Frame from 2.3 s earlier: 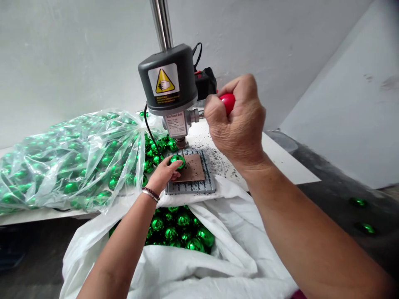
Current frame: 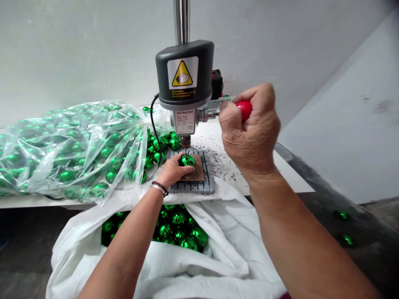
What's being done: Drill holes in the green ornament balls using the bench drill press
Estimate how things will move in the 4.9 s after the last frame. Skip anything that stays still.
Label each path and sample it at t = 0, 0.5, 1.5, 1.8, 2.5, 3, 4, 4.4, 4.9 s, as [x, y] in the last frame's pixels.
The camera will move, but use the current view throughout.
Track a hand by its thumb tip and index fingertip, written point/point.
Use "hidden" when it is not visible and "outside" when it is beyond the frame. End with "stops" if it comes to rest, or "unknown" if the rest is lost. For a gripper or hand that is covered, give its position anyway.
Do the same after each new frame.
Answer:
drill press feed lever with red knob: [243, 110] [244, 100] [243, 111] [241, 121] [231, 148] [244, 87] [244, 95] stops
shiny green ornament ball: [187, 163] [187, 163] [187, 163] [187, 163] [187, 164] [182, 197] hidden hidden hidden
shiny green ornament ball: hidden hidden hidden hidden hidden hidden [156, 171] [170, 172] [171, 163]
left hand: [193, 168]/[187, 155] [194, 168]/[185, 156] [193, 169]/[186, 157] [193, 169]/[186, 157] [194, 169]/[188, 160] [181, 201]/[182, 183] [150, 168]/[154, 163] [175, 179]/[170, 164] [179, 163]/[171, 154]
right hand: [224, 102]/[232, 106] [226, 94]/[233, 101] [226, 105]/[232, 109] [226, 113]/[232, 118] [220, 134]/[226, 138] [225, 87]/[234, 87] [225, 90]/[237, 93] [223, 88]/[234, 91] [227, 85]/[233, 92]

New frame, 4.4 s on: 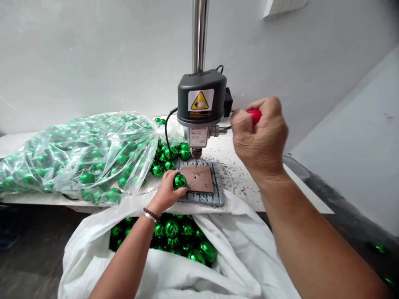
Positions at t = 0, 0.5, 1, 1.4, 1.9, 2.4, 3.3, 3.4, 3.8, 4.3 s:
drill press feed lever with red knob: [253, 117] [253, 117] [252, 117] [252, 109] [252, 104] [252, 133] [247, 154] [244, 159] [254, 112] [256, 113]
shiny green ornament ball: [180, 182] [182, 173] [190, 172] [191, 171] [196, 173] [196, 173] [197, 173] [196, 173] [196, 176] [197, 237]
left hand: [185, 189]/[180, 173] [190, 174]/[182, 164] [197, 171]/[193, 166] [198, 171]/[195, 166] [203, 177]/[197, 166] [203, 177]/[199, 169] [203, 178]/[199, 169] [203, 178]/[199, 169] [202, 182]/[198, 171] [159, 174]/[159, 164]
right hand: [235, 112]/[245, 115] [239, 109]/[245, 115] [237, 109]/[245, 113] [237, 105]/[251, 108] [236, 101]/[250, 104] [238, 125]/[244, 129] [234, 146]/[239, 149] [231, 152]/[237, 154] [236, 111]/[247, 115] [237, 110]/[249, 113]

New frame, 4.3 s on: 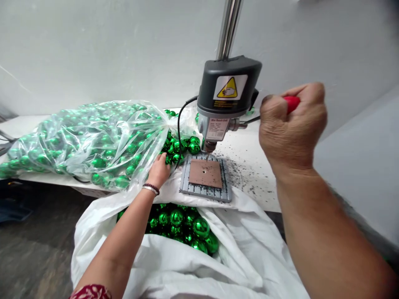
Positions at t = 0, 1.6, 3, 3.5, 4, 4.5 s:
drill press feed lever with red knob: [291, 104] [288, 88] [280, 137] [271, 149] [289, 96] [291, 97]
shiny green ornament ball: [165, 159] [198, 164] [205, 168] [205, 167] [203, 170] [187, 232]
left hand: [167, 164]/[168, 154] [207, 166]/[197, 158] [212, 174]/[204, 160] [212, 174]/[205, 161] [209, 176]/[205, 165] [170, 160]/[170, 156]
right hand: [266, 99]/[282, 103] [269, 84]/[286, 89] [265, 130]/[267, 134] [258, 141]/[259, 144] [270, 91]/[275, 101] [268, 96]/[279, 97]

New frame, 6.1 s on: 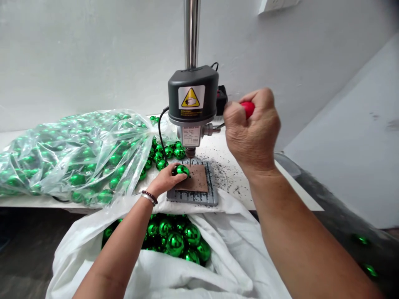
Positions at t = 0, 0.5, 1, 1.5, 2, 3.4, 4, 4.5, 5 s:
drill press feed lever with red knob: [247, 110] [246, 109] [247, 114] [246, 130] [242, 144] [248, 112] [247, 117] stops
shiny green ornament ball: [181, 173] [186, 172] [190, 173] [190, 173] [190, 173] hidden hidden hidden hidden
left hand: [186, 175]/[182, 165] [190, 179]/[187, 165] [196, 181]/[193, 166] [196, 180]/[193, 166] [196, 180]/[192, 166] [156, 171]/[158, 167] [160, 162]/[159, 161] [154, 176]/[156, 167] [159, 174]/[156, 165]
right hand: [230, 101]/[237, 108] [229, 102]/[237, 108] [231, 106]/[237, 112] [232, 123]/[239, 128] [230, 137]/[234, 142] [229, 107]/[238, 111] [230, 109]/[238, 114] [228, 113]/[238, 116] [230, 113]/[239, 117]

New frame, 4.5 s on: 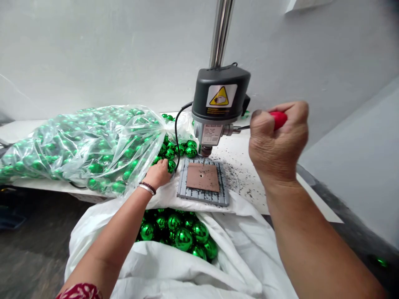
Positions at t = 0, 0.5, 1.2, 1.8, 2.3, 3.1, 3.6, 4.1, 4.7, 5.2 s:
drill press feed lever with red knob: [277, 120] [279, 120] [278, 123] [271, 80] [273, 81] [276, 132] [272, 142] [262, 157] [278, 104] [278, 112]
shiny green ornament ball: [170, 166] [169, 167] [181, 169] [196, 168] [202, 172] [202, 172] [202, 173] [202, 173] [189, 185] hidden
left hand: [167, 172]/[168, 163] [171, 170]/[168, 161] [182, 165]/[181, 163] [202, 171]/[196, 163] [207, 180]/[202, 164] [208, 180]/[202, 165] [208, 180]/[202, 165] [208, 180]/[203, 166] [193, 199]/[193, 181] [150, 182]/[148, 169]
right hand: [258, 113]/[268, 117] [260, 113]/[269, 119] [261, 114]/[269, 120] [259, 76]/[258, 86] [260, 78]/[264, 86] [261, 124]/[266, 130] [259, 134]/[263, 138] [249, 151]/[252, 154] [261, 104]/[269, 108] [261, 110]/[263, 111]

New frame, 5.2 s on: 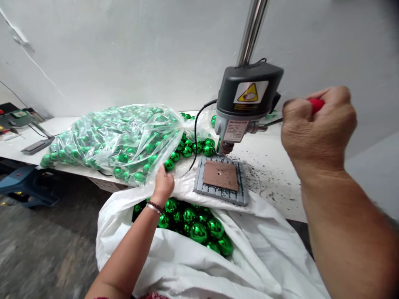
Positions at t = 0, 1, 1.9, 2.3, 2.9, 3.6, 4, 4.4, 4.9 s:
drill press feed lever with red knob: [315, 105] [316, 107] [315, 107] [314, 106] [315, 105] [316, 110] [309, 130] [303, 140] [290, 155]
shiny green ornament ball: [168, 166] [176, 169] [210, 165] [217, 166] [218, 165] [222, 168] stops
left hand: [169, 174]/[166, 162] [180, 171]/[178, 159] [215, 166]/[210, 160] [222, 171]/[215, 159] [224, 167]/[221, 162] [228, 175]/[222, 161] stops
right hand: [295, 104]/[297, 105] [299, 102]/[301, 106] [291, 99]/[304, 104] [296, 96]/[307, 105] [294, 98]/[308, 104] [295, 102]/[306, 110] [293, 121]/[299, 128] [286, 133]/[292, 137] [275, 149]/[279, 151]

